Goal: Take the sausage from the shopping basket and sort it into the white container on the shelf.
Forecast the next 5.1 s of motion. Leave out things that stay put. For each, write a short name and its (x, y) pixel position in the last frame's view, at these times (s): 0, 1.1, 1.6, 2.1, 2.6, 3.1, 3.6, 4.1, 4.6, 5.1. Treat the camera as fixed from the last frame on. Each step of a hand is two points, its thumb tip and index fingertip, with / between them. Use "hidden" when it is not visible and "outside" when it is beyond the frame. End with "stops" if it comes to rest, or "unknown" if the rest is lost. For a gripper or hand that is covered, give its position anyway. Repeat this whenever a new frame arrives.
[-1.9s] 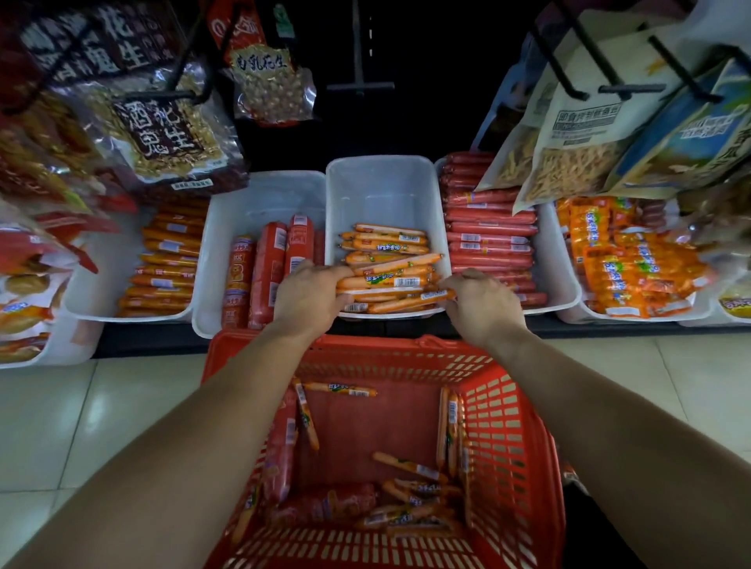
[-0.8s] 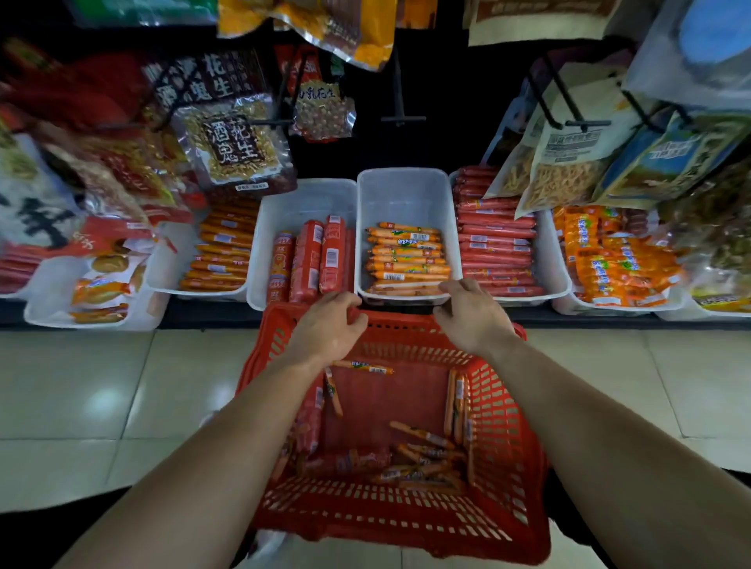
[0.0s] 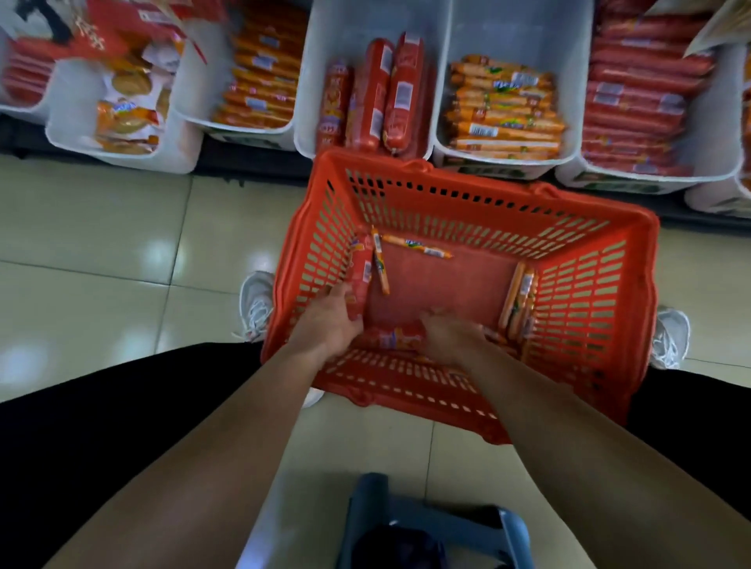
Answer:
thick red sausage with cartoon label: (358, 275) (370, 265) (374, 235) (277, 185) (227, 98) (275, 88) (356, 61) (349, 109) stops
thick red sausage with printed label: (395, 339) (457, 288) (452, 242) (426, 157) (327, 47) (314, 80) hidden hidden hidden hidden
left hand: (365, 316)/(352, 290) (390, 295)/(363, 265) (377, 280)/(355, 232) (277, 225)/(257, 153) (231, 139)/(201, 82) (289, 117)/(262, 81) (367, 97)/(340, 65) (351, 180)/(344, 162) (406, 327)/(396, 291) (417, 325)/(411, 292)
right hand: (408, 345)/(418, 322) (470, 311)/(481, 285) (460, 283)/(482, 247) (434, 198)/(460, 155) (331, 78)/(361, 65) (387, 146)/(392, 119) (420, 161)/(424, 136) (459, 195)/(465, 160) (495, 326)/(516, 297) (472, 339)/(528, 304)

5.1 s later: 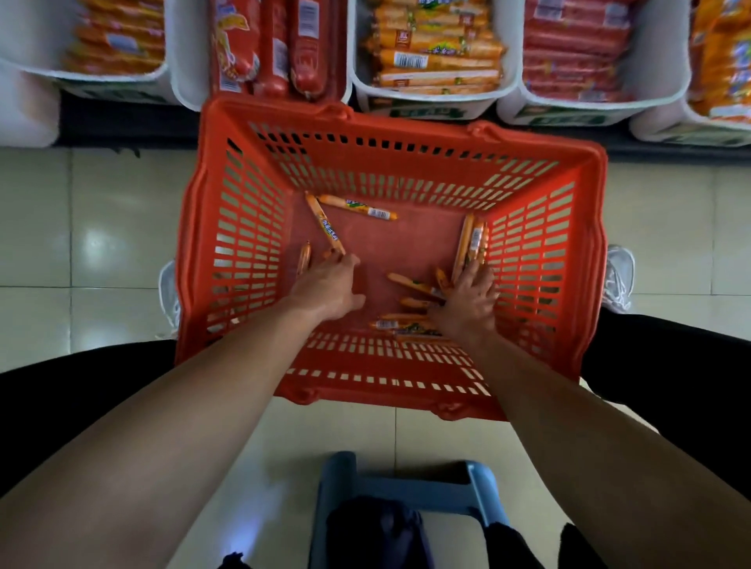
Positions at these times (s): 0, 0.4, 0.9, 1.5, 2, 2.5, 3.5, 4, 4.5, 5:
red plastic shopping basket: (390, 260) (390, 260) (390, 260) (390, 260) (390, 260) (390, 260) (400, 269) (408, 284) (396, 284) (396, 284)
bunch of thin orange sausages: (469, 249) (434, 249) (421, 240) (399, 280) (406, 282) (405, 290) (392, 308) (390, 315) (425, 261) (423, 251)
pair of thin orange sausages: (325, 224) (325, 224) (325, 224) (325, 224) (325, 224) (325, 224) (325, 224) (325, 224) (328, 219) (341, 240)
left hand: (365, 297)/(355, 261) (378, 299)/(380, 251) (373, 279)/(367, 256) (374, 297)/(371, 249) (375, 305)/(375, 258) (383, 304)/(390, 263) (383, 321)/(385, 288) (374, 304)/(370, 286) (351, 244)/(306, 214) (344, 257)/(335, 249)
right hand: (426, 303)/(480, 259) (408, 296)/(448, 246) (417, 262)/(438, 221) (421, 316)/(445, 268) (426, 315)/(416, 288) (416, 335)/(428, 261) (408, 338)/(408, 303) (406, 349)/(403, 315) (420, 298)/(440, 269) (417, 294)/(435, 270)

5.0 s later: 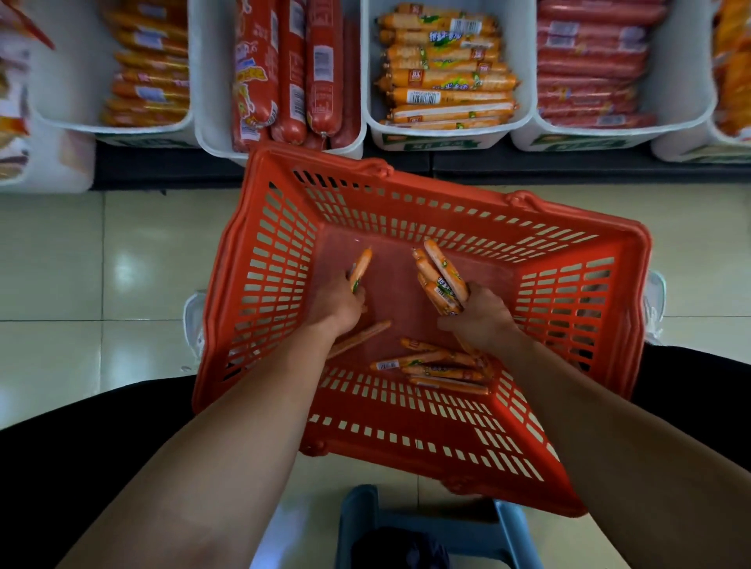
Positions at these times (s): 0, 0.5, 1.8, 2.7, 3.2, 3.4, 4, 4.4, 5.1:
bunch of thin orange sausages: (441, 279) (450, 252) (416, 22) outside outside outside (436, 2) (432, 1) outside
pair of thin orange sausages: (358, 271) (303, 262) (286, 13) (326, 47) (305, 50) (294, 40) (312, 33) (316, 33) (474, 18)
left hand: (361, 287)/(352, 279) (324, 262)/(308, 255) (309, 104)/(304, 97) (329, 124)/(324, 105) (317, 127)/(314, 113) (313, 121)/(307, 114) (318, 101)/(311, 89) (323, 97)/(316, 87) (448, 67)/(449, 17)
right hand: (436, 323)/(454, 298) (446, 322)/(471, 286) (448, 78)/outside (494, 38)/(505, 5) (458, 37)/outside (441, 31)/(437, 5) (513, 29)/(472, 6) (492, 48)/(465, 37) (525, 27)/(510, 8)

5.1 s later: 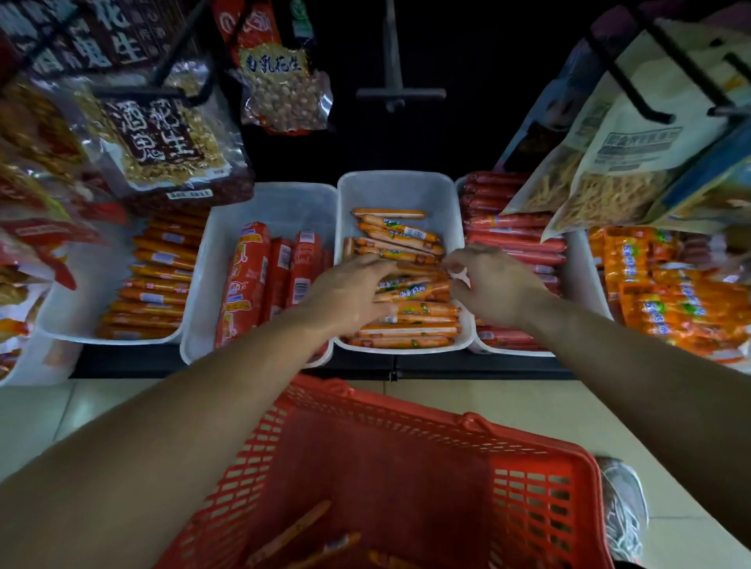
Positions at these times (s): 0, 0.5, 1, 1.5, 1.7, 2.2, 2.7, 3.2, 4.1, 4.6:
pair of thin orange sausages: (411, 290) hidden hidden hidden hidden hidden (386, 286) (386, 286) hidden hidden
pair of thin orange sausages: (305, 543) (305, 543) (305, 543) (305, 543) (305, 543) (305, 543) (305, 543) (305, 543) (316, 523) (325, 515)
left hand: (399, 303)/(398, 267) (247, 290)/(249, 277) (245, 284)/(247, 271) (251, 280)/(250, 269) (251, 280)/(251, 272) (247, 274)/(249, 267) (289, 280)/(290, 273) (312, 291)/(312, 282) outside/(295, 530) outside/(304, 502)
right hand: (455, 280)/(444, 263) (343, 282)/(347, 254) (341, 292)/(356, 286) (345, 289)/(345, 248) (338, 286)/(343, 250) (374, 234)/(371, 227) (439, 284)/(431, 273) (422, 274)/(413, 272) outside/(421, 548) outside/(399, 552)

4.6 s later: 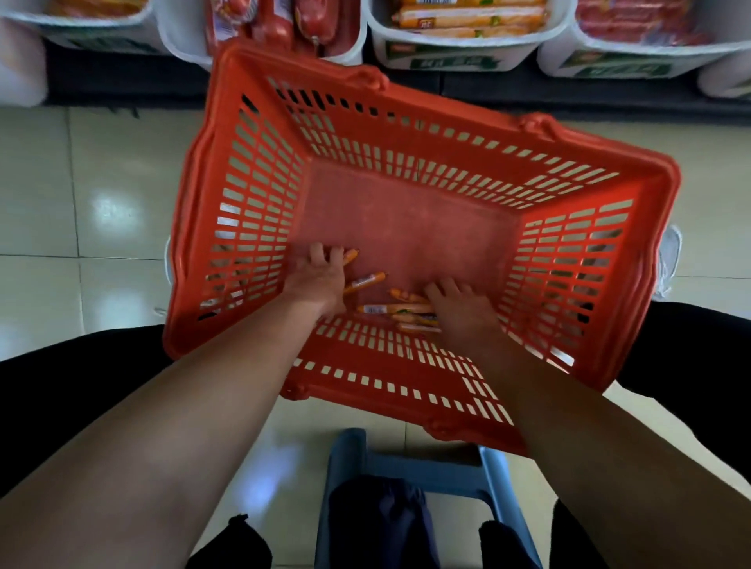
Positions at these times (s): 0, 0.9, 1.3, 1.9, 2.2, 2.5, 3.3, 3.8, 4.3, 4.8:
small bunch of thin orange sausages: (411, 312) (423, 254) (431, 255) (438, 234) (451, 184) (500, 13) (481, 3) outside outside outside
pair of thin orange sausages: (354, 272) (351, 235) (411, 212) (376, 224) (359, 179) (321, 36) outside outside outside outside
left hand: (345, 309)/(336, 251) (342, 256)/(329, 238) (405, 230)/(406, 199) (373, 245)/(352, 240) (358, 220)/(346, 206) (318, 93)/(313, 82) outside outside outside outside
right hand: (420, 335)/(426, 291) (443, 287)/(453, 248) (439, 289)/(450, 251) (445, 260)/(457, 244) (475, 232)/(499, 212) (532, 50)/(565, 4) outside outside outside outside

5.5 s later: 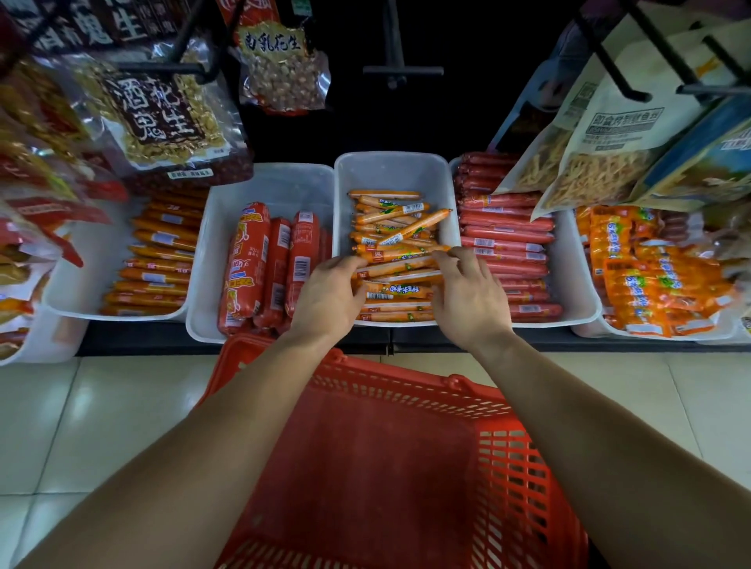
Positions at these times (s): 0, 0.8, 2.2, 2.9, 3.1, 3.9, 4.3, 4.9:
bunch of thin orange sausages: (392, 216) (401, 216) (386, 209) (397, 202) (396, 201) stops
small bunch of thin orange sausages: (399, 276) (396, 271) (404, 267) (407, 267) (410, 268) (410, 265) (397, 264) (397, 264)
left hand: (365, 282)/(365, 258) (387, 242)/(379, 201) (393, 274)/(379, 236) (395, 230)/(384, 200) (402, 254)/(392, 219) (411, 279)/(394, 233) (399, 210)/(371, 168) (380, 192)/(352, 171)
right hand: (436, 287)/(437, 252) (409, 290)/(416, 245) (412, 229)/(416, 201) (420, 238)/(427, 205) (423, 263)/(425, 226) (413, 284)/(422, 234) (422, 269)/(436, 219) (420, 269)/(435, 218)

